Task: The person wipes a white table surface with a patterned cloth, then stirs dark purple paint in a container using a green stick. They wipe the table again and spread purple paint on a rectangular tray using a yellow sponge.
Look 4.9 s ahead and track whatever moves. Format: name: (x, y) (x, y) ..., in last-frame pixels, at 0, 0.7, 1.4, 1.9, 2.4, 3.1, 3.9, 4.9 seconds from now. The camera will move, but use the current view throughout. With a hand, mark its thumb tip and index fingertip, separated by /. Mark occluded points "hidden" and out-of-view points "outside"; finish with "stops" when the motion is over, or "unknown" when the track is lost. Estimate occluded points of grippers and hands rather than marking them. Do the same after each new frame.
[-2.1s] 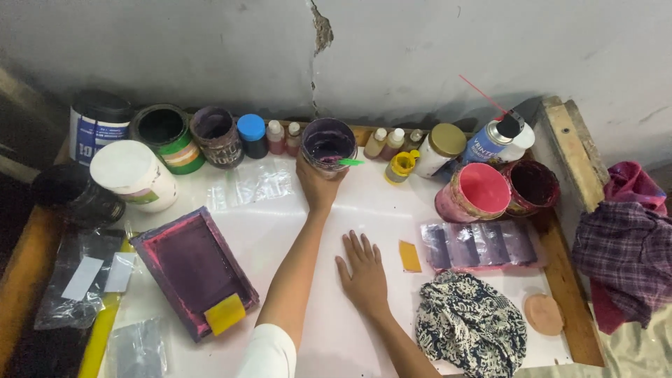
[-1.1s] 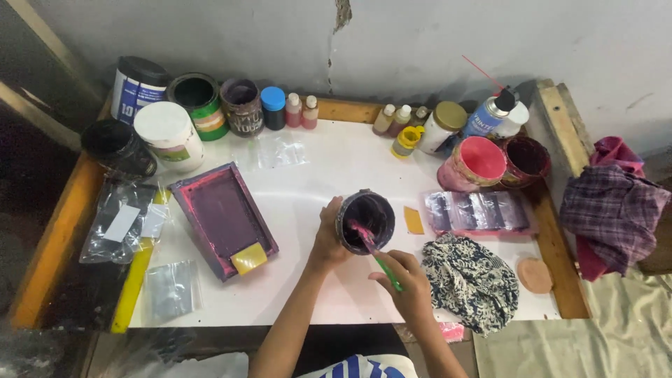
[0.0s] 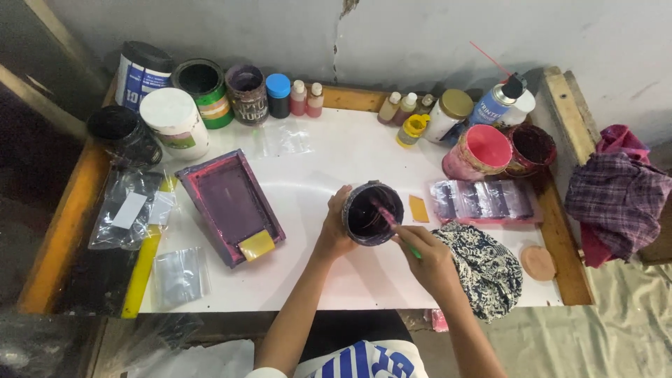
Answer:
green-handled stirring spatula: (397, 230) (388, 228) (399, 228) (418, 230) (398, 233) (388, 245) (387, 241) (403, 238)
left hand: (370, 217)/(355, 194) (376, 226)/(360, 200) (377, 223)/(360, 196) (377, 225)/(364, 199) (376, 224)/(356, 199) (377, 229)/(352, 197) (370, 218)/(355, 196) (371, 223)/(368, 201)
right hand: (396, 238)/(391, 231) (382, 234)/(377, 227) (399, 242)/(395, 235) (423, 240)/(417, 232) (397, 245)/(396, 231) (387, 253)/(384, 240) (389, 249)/(380, 244) (414, 254)/(400, 250)

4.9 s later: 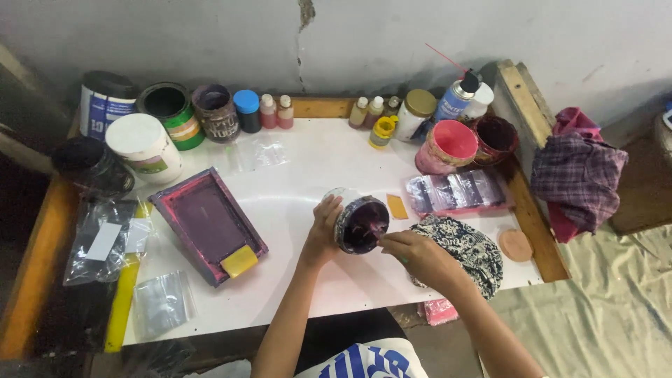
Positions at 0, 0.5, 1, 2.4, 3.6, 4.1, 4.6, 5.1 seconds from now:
white tub of dark purple paint: (357, 220) (357, 220) (352, 215) (341, 205) (347, 211) (360, 221) (359, 223) (353, 214)
green-handled stirring spatula: (380, 236) (389, 235) (372, 242) (377, 239) (385, 243) (379, 246) (404, 231) (374, 257)
left hand: (349, 226)/(344, 204) (352, 225)/(342, 204) (350, 223)/(334, 202) (356, 227)/(316, 194) (355, 229)/(318, 198) (348, 226)/(346, 206) (355, 229)/(345, 206) (359, 239)/(333, 202)
right hand: (392, 251)/(379, 249) (394, 237)/(389, 231) (387, 243)/(379, 237) (391, 259)/(389, 248) (398, 260)/(394, 249) (377, 251)/(372, 244) (409, 241)/(400, 231) (379, 271)/(374, 257)

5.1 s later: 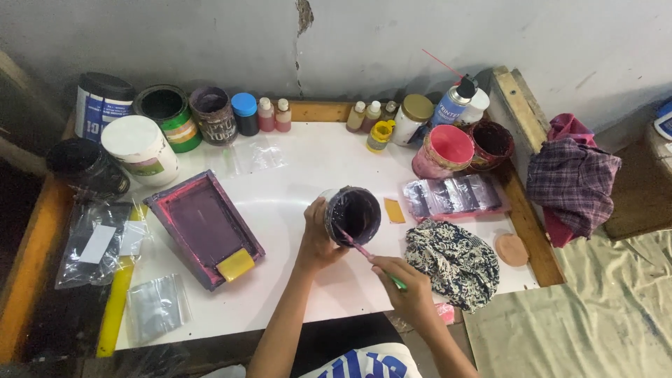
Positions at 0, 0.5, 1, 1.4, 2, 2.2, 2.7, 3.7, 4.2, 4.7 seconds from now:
green-handled stirring spatula: (371, 259) (379, 246) (382, 255) (385, 246) (389, 242) (389, 246) (392, 244) (390, 252) (382, 252) (374, 254)
left hand: (356, 242)/(331, 205) (350, 233)/(329, 207) (358, 239)/(340, 214) (353, 234)/(343, 207) (348, 227)/(339, 205) (347, 226)/(339, 205) (349, 230)/(337, 206) (350, 228)/(340, 212) (347, 225)/(330, 206) (358, 241)/(326, 203)
right hand: (376, 273)/(371, 260) (387, 267)/(382, 251) (385, 264)/(381, 252) (385, 252)/(378, 245) (388, 249)/(383, 241) (388, 251)/(383, 246) (393, 251)/(387, 244) (398, 258)/(395, 247) (400, 255)/(392, 251) (383, 262)/(379, 251)

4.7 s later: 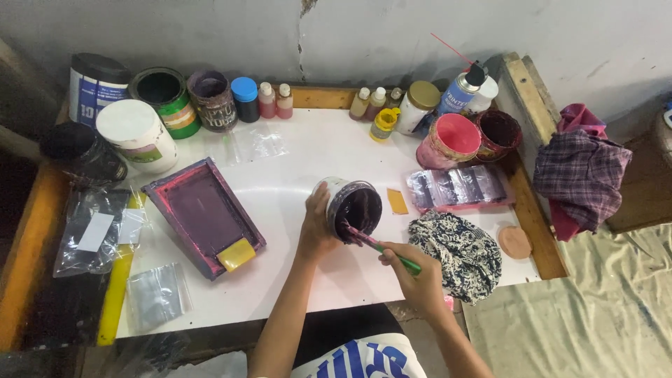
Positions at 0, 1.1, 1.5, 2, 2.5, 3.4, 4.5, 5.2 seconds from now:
green-handled stirring spatula: (377, 247) (384, 246) (377, 239) (377, 242) (395, 236) (381, 247) (398, 232) (365, 252)
left hand: (360, 233)/(328, 194) (353, 220)/(338, 203) (359, 233)/(329, 194) (358, 228)/(328, 194) (357, 223)/(342, 203) (359, 227)/(342, 205) (359, 222)/(335, 197) (361, 227)/(334, 197)
right hand: (386, 255)/(382, 244) (394, 246)/(388, 241) (395, 245)/(386, 240) (387, 257)/(384, 243) (398, 248)/(394, 233) (386, 254)/(382, 242) (410, 231)/(402, 226) (367, 261)/(357, 253)

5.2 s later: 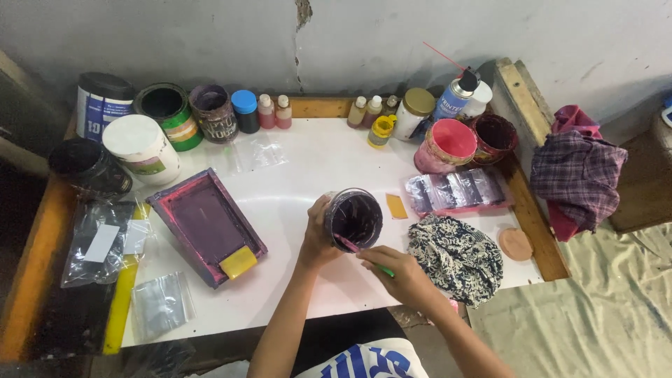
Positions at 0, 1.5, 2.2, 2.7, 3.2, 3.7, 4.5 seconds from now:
white tub of dark purple paint: (352, 219) (354, 220) (355, 225) (351, 216) (348, 213) (337, 204) (334, 204)
green-handled stirring spatula: (362, 255) (370, 235) (382, 239) (372, 244) (374, 229) (374, 226) (384, 219)
left hand: (359, 231)/(331, 202) (360, 230)/(336, 202) (357, 233)/(339, 205) (357, 227)/(328, 204) (360, 226)/(326, 199) (350, 228)/(311, 193) (351, 229)/(308, 195)
right hand: (364, 264)/(354, 256) (385, 254)/(373, 247) (385, 243)/(377, 236) (386, 246)/(376, 241) (398, 238)/(387, 232) (408, 245)/(398, 236) (410, 243)/(405, 229)

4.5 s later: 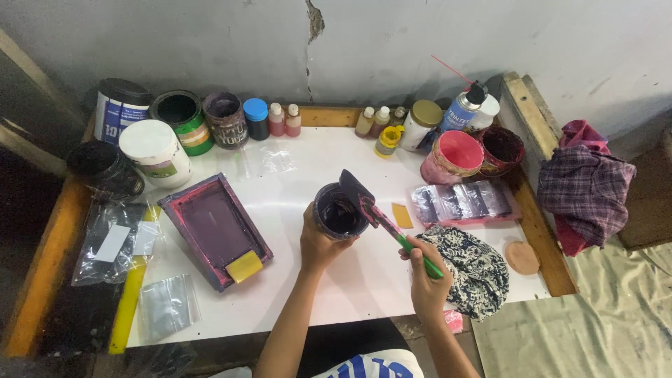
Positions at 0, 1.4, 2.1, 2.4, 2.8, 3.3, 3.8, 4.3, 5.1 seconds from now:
white tub of dark purple paint: (340, 211) (341, 211) (347, 214) (343, 194) (335, 141) (338, 121) stops
green-handled stirring spatula: (390, 227) (379, 236) (379, 225) (375, 200) (351, 149) (344, 127) stops
black and white patterned cloth: (465, 270) (465, 270) (465, 270) (465, 270) (431, 272) (375, 266) (373, 271) (364, 244) (353, 243)
left hand: (356, 237)/(315, 202) (356, 236)/(315, 201) (360, 235)/(326, 201) (359, 219)/(322, 184) (336, 161)/(312, 168) (330, 202)/(326, 197) (318, 209)/(315, 204) (314, 207)/(311, 204) (315, 207)/(309, 200)
right hand: (415, 252)/(410, 238) (397, 257)/(393, 245) (402, 228)/(394, 227) (431, 245)/(446, 236) (396, 285)/(412, 263) (348, 250)/(354, 231) (353, 266)/(352, 251) (338, 230)/(338, 219) (316, 237)/(311, 225)

